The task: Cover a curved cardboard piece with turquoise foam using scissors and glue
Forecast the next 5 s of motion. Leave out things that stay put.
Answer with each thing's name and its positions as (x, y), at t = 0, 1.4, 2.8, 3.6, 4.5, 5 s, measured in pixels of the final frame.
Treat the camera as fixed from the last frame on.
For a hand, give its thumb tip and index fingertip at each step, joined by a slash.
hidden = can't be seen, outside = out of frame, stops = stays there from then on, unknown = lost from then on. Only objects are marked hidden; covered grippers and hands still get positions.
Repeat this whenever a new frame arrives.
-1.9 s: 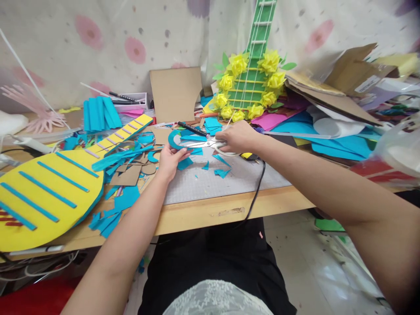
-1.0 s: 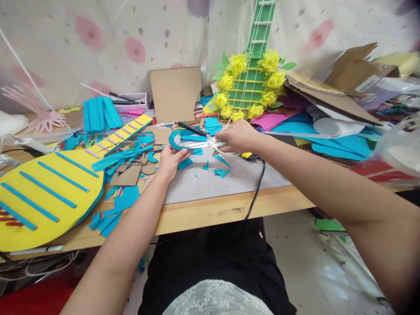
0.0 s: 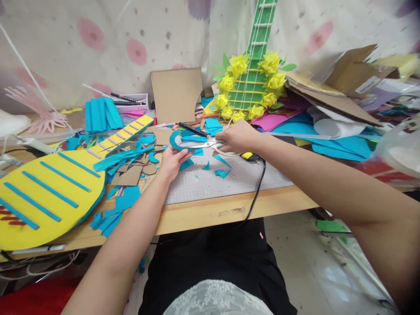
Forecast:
curved cardboard piece with turquoise foam: (173, 141) (170, 141) (168, 141) (173, 146) (182, 151) (182, 145)
left hand: (189, 150)/(183, 145) (187, 149)/(184, 144) (186, 147)/(182, 143) (183, 147)/(181, 145) (182, 142)/(177, 142) (189, 146)/(185, 144)
right hand: (214, 150)/(222, 142) (210, 152)/(219, 143) (208, 153)/(218, 144) (205, 146)/(207, 140) (205, 149)/(205, 149) (196, 153)/(197, 154)

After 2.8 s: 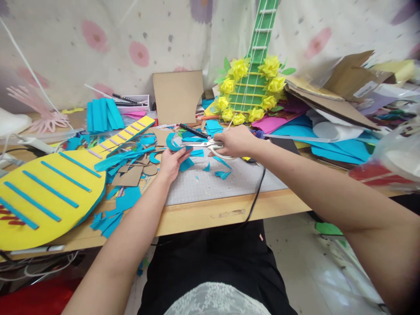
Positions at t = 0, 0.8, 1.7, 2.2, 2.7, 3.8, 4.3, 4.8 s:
curved cardboard piece with turquoise foam: (169, 142) (175, 147) (183, 152) (184, 146) (183, 143) (202, 150) (201, 151) (195, 160)
right hand: (210, 154)/(219, 145) (206, 148)/(208, 141) (206, 150)/(206, 151) (198, 154)/(198, 156) (195, 153)/(199, 158) (202, 146)/(206, 142) (200, 152)/(203, 145) (202, 151)/(204, 145)

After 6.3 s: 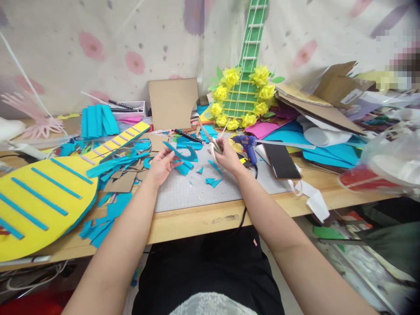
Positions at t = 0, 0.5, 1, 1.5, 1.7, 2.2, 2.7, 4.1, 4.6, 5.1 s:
white-handled scissors: (213, 144) (199, 159) (203, 161) (204, 160) (205, 160) (202, 161) (202, 161) (204, 161) stops
curved cardboard piece with turquoise foam: (184, 157) (184, 156) (187, 157) (189, 155) (190, 155) (188, 159) (187, 158) (192, 161) stops
left hand: (176, 151)/(173, 150) (179, 155)/(175, 152) (181, 157)/(175, 153) (180, 156)/(174, 154) (181, 158)/(176, 154) (184, 160)/(179, 154) (184, 158)/(178, 154) (187, 161)/(183, 154) stops
right hand: (209, 152)/(212, 145) (200, 172)/(205, 165) (202, 170)/(211, 164) stops

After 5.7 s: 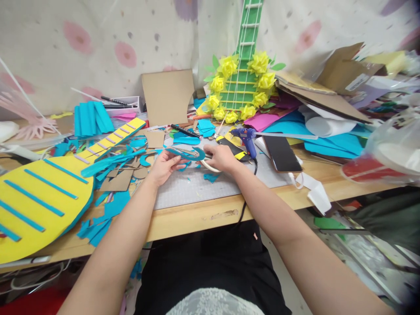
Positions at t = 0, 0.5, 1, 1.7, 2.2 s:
white-handled scissors: (202, 157) (210, 142) (208, 143) (194, 154) (202, 145)
curved cardboard piece with turquoise foam: (192, 155) (184, 159) (178, 167) (182, 164) (170, 165)
left hand: (183, 157)/(179, 152) (175, 154)/(172, 151) (178, 149)/(176, 150) (179, 156)/(178, 151) (173, 146)/(174, 153)
right hand: (197, 162)/(207, 158) (204, 146)/(213, 148) (202, 149)/(211, 149) (190, 163)/(199, 156) (199, 153)/(206, 148)

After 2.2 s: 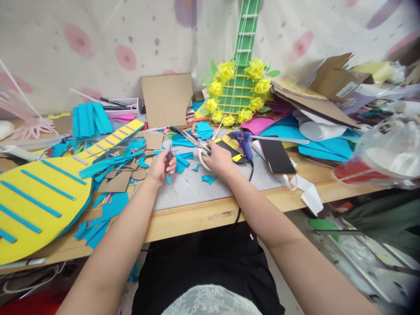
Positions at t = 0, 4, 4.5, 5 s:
white-handled scissors: (200, 147) (193, 159) stops
curved cardboard piece with turquoise foam: (169, 166) (172, 159) (170, 158) (168, 158)
blue hot glue gun: (243, 139) (196, 151) (195, 153) (241, 131)
left hand: (171, 148)/(173, 155) (169, 157)/(165, 163) unknown
right hand: (197, 155)/(204, 150) (191, 157)/(194, 156) (190, 160)/(193, 159) (233, 132)/(233, 139)

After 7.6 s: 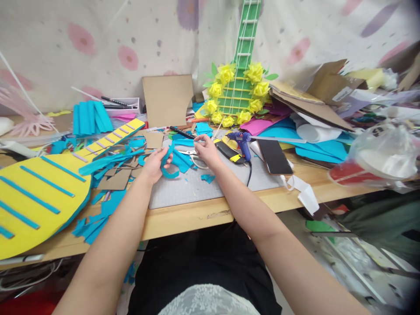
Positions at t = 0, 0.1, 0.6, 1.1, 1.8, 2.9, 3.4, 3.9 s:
curved cardboard piece with turquoise foam: (164, 164) (161, 158) (178, 156) (184, 153) (181, 159) (182, 162) (181, 169) (169, 170)
left hand: (171, 147)/(168, 152) (166, 143)/(163, 147) (179, 157)/(182, 155) (184, 161)/(189, 144) (173, 149)/(172, 145) (188, 163)/(187, 157) (189, 162)/(188, 157) (181, 154)/(180, 150)
right hand: (192, 142)/(196, 141) (192, 142)/(195, 140) (181, 158)/(182, 150) (185, 149)/(186, 143) (190, 151)/(188, 147) (191, 142)/(189, 145) (188, 147)/(190, 145) (221, 149)/(230, 153)

